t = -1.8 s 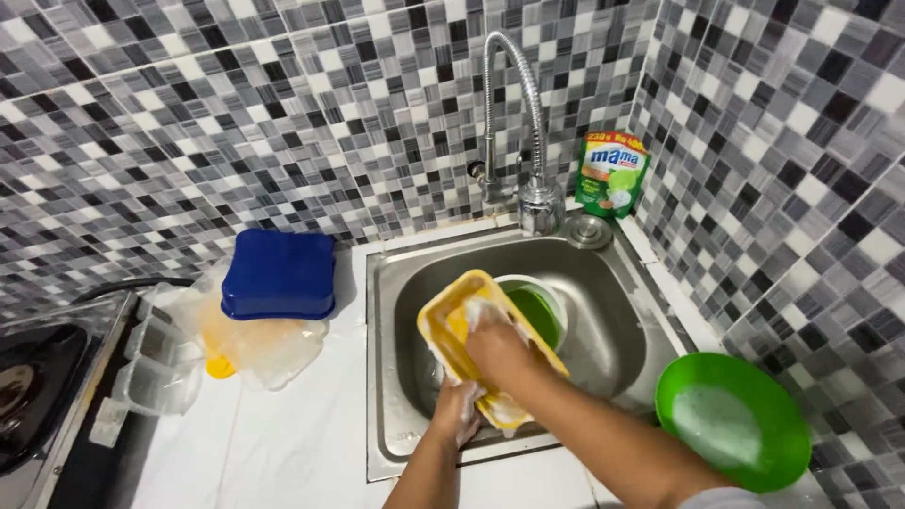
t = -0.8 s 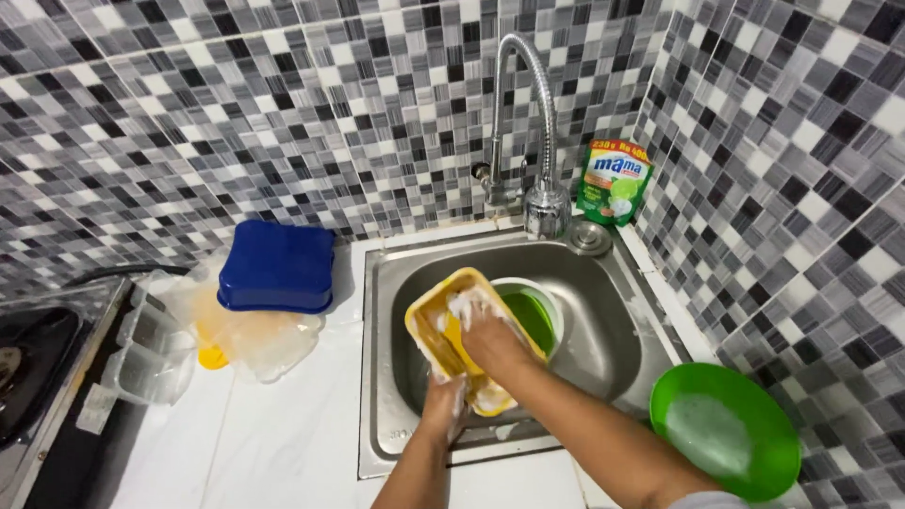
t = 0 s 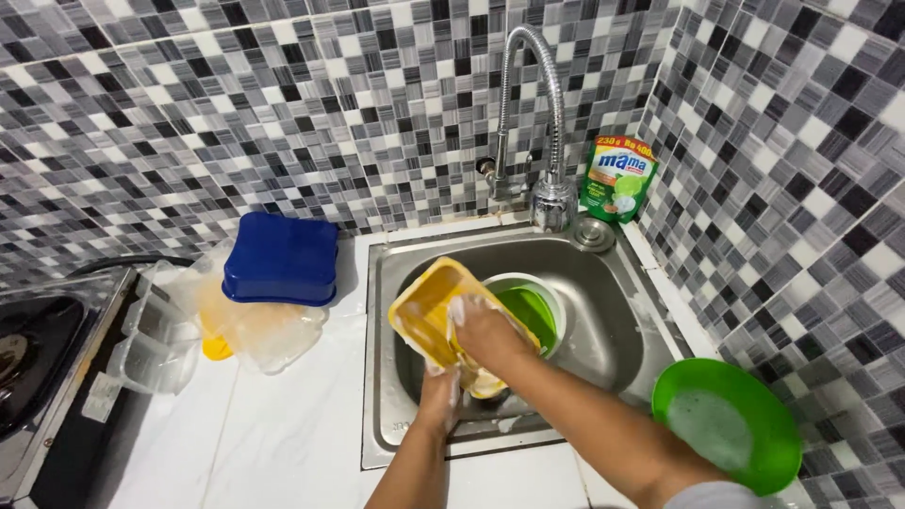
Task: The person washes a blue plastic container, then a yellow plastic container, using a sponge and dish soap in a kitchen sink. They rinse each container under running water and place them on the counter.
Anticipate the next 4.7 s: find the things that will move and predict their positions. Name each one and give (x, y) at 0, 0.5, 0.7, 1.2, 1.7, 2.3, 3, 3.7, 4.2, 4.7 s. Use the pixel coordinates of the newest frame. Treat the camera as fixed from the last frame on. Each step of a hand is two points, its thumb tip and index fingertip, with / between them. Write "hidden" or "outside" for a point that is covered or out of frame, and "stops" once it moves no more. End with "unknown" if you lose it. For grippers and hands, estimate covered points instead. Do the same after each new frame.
yellow plastic container: (461, 325) (454, 321) (470, 329) (460, 330) (468, 332) (467, 338) (475, 344) (458, 335) (471, 343) (480, 336)
green soapy sponge: (465, 312) (473, 318) (485, 318) (454, 356) (496, 350) (498, 361) (455, 306) (443, 316) (462, 303) (606, 271)
left hand: (462, 361)/(457, 337) (445, 343)/(460, 345) (452, 346)/(461, 345) (426, 344)/(458, 336) (436, 340)/(447, 335) (439, 351)/(441, 339) (448, 348)/(456, 341) (432, 344)/(443, 327) (439, 348)/(442, 337) (455, 344)/(447, 325)
right hand: (469, 339)/(469, 324) (486, 347)/(481, 333) (487, 350)/(485, 335) (451, 362)/(447, 342) (484, 368)/(484, 351) (479, 363)/(479, 343) (443, 320)/(446, 304) (451, 336)/(453, 313) (461, 336)/(461, 328) (605, 305)/(601, 270)

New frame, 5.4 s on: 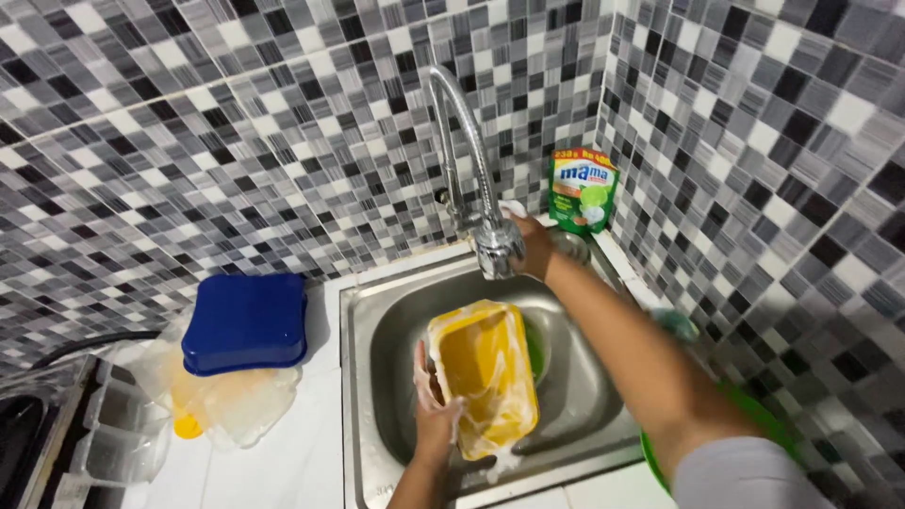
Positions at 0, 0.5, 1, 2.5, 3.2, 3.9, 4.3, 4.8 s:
yellow plastic container: (482, 378) (489, 374) (495, 372) (506, 400) (518, 359) (516, 386) (521, 366) (525, 346)
left hand: (461, 402)/(421, 343) (467, 401)/(431, 338) (474, 396)/(440, 337) (477, 353)/(475, 334) (488, 326)/(482, 306) (523, 301)/(527, 279) (478, 321)/(487, 317) (500, 324)/(474, 281)
right hand: (487, 241)/(492, 232) (496, 185)/(479, 197) (488, 204)/(475, 211) (479, 324)/(478, 325) (542, 319)/(555, 313) (531, 342)/(536, 343) (539, 327)/(538, 304) (562, 295)/(575, 282)

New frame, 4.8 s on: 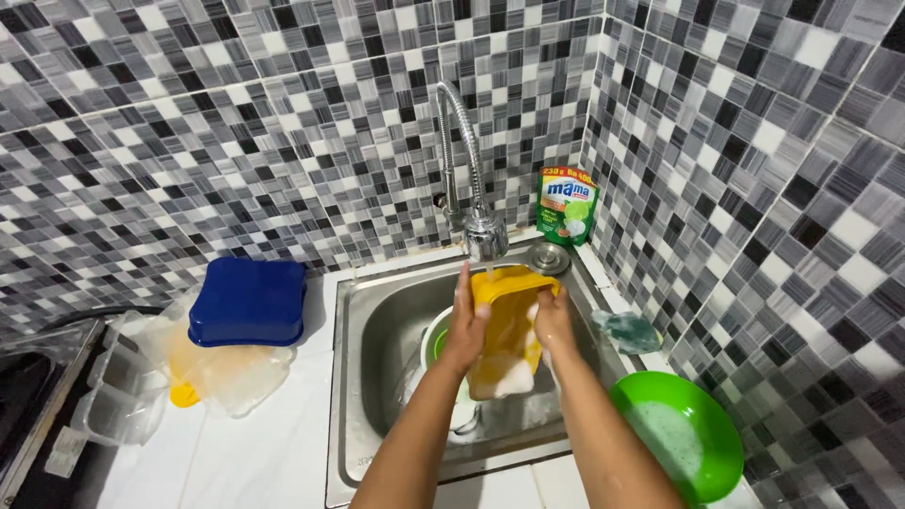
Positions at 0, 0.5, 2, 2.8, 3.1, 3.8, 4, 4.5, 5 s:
yellow plastic container: (509, 329) (519, 303) (476, 358) (473, 360) (474, 373) (447, 339) (463, 348) (476, 354) (466, 348)
left hand: (486, 302)/(466, 265) (482, 265)/(467, 252) (443, 347)/(447, 362) (416, 350)/(423, 360) (453, 330)/(458, 342) (392, 327)/(417, 312) (420, 333)/(440, 326) (439, 336)/(458, 325) (391, 342)/(420, 322)
right hand: (544, 289)/(557, 279) (479, 347)/(479, 315) (464, 322)/(480, 304) (486, 286)/(482, 300) (454, 289)/(473, 305) (490, 319)/(495, 328) (492, 297)/(496, 298) (481, 303)/(490, 291) (498, 310)/(501, 329)

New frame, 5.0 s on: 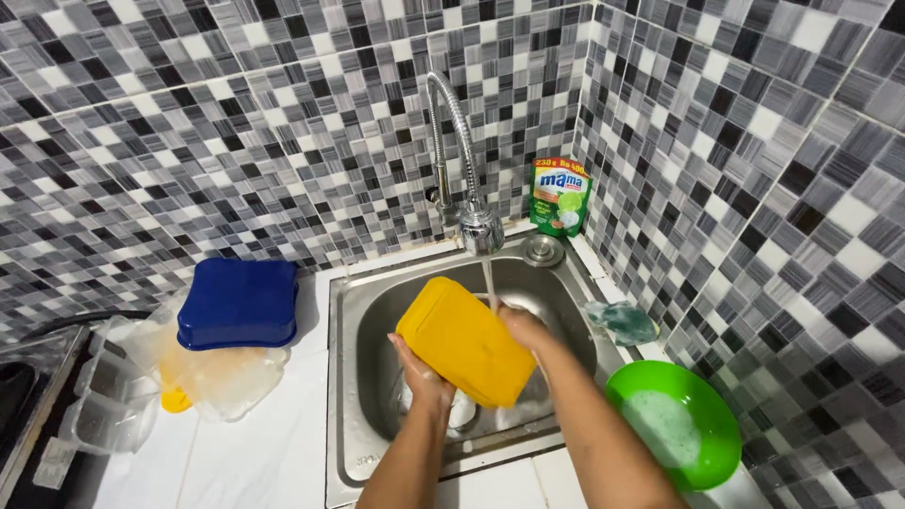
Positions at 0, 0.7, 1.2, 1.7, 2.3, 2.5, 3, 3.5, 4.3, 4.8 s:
yellow plastic container: (465, 341) (495, 326) (504, 350) (482, 325) (488, 342) (492, 325) (535, 306) (503, 324) (452, 368) (492, 375)
left hand: (390, 337)/(418, 317) (434, 318)/(437, 304) (513, 286)/(508, 286) (426, 335)/(456, 331) (412, 365)/(440, 362) (418, 368)/(434, 363) (460, 398)/(444, 373) (432, 366)/(434, 356) (372, 344)/(392, 338) (416, 366)/(452, 396)
right hand: (496, 302)/(499, 320) (483, 302)/(504, 302) (497, 330)/(504, 323) (484, 343)/(488, 326) (523, 312)/(526, 303) (524, 314)/(538, 279) (526, 341)/(530, 288) (534, 297)/(548, 273) (507, 356)/(508, 356) (535, 323)/(539, 325)

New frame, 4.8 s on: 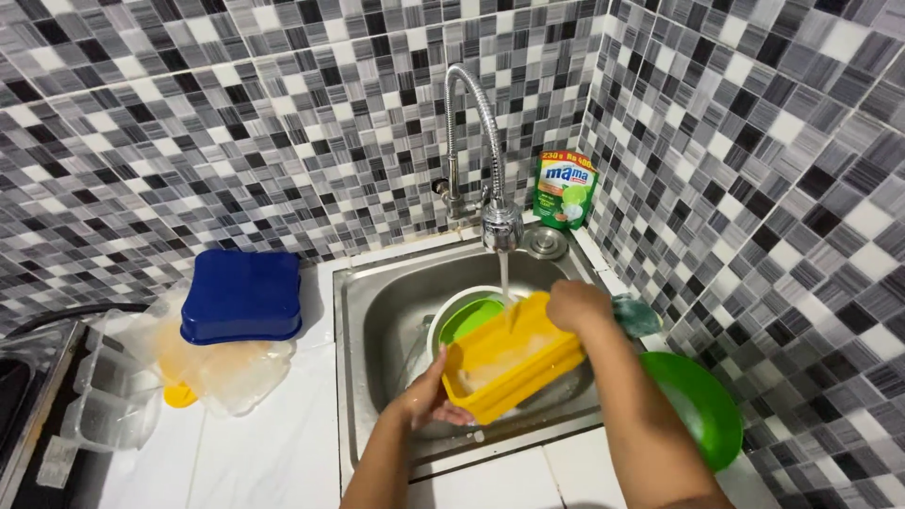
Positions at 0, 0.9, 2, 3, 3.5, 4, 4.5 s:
yellow plastic container: (512, 356) (507, 318) (494, 340) (496, 329) (505, 326) (492, 331) (489, 332)
left hand: (439, 347)/(470, 377) (465, 340)/(486, 343) (439, 346)/(440, 333) (440, 309)/(450, 307) (466, 293)/(471, 296) (467, 283)/(464, 305) (455, 298)/(465, 317)
right hand: (556, 306)/(557, 308) (545, 270)/(554, 268) (484, 331)/(493, 329) (529, 290)/(515, 303) (526, 263)/(510, 292) (482, 268)/(487, 290) (471, 273)/(476, 283)

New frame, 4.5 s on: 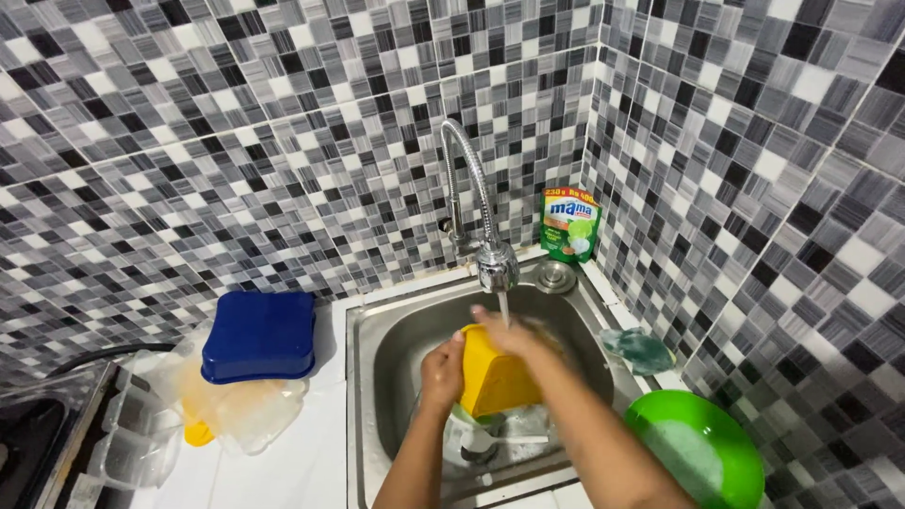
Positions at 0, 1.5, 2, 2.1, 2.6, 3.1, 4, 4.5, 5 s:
yellow plastic container: (496, 370) (500, 353) (501, 356) (501, 353) (508, 361) (500, 358) (459, 351) (453, 340) (505, 366)
left hand: (459, 337)/(470, 356) (477, 383)/(452, 364) (456, 396)/(433, 354) (462, 393)/(447, 358) (476, 407)/(462, 369) (470, 404)/(440, 355) (451, 375)/(425, 359) (451, 377)/(431, 336) (485, 376)/(513, 371)
right hand: (478, 310)/(485, 318) (540, 305)/(539, 306) (545, 337)/(551, 316) (547, 333)/(550, 310) (518, 339)/(524, 331) (486, 389)/(490, 382) (505, 392)/(488, 389) (512, 393)/(491, 381) (525, 411)/(514, 383)

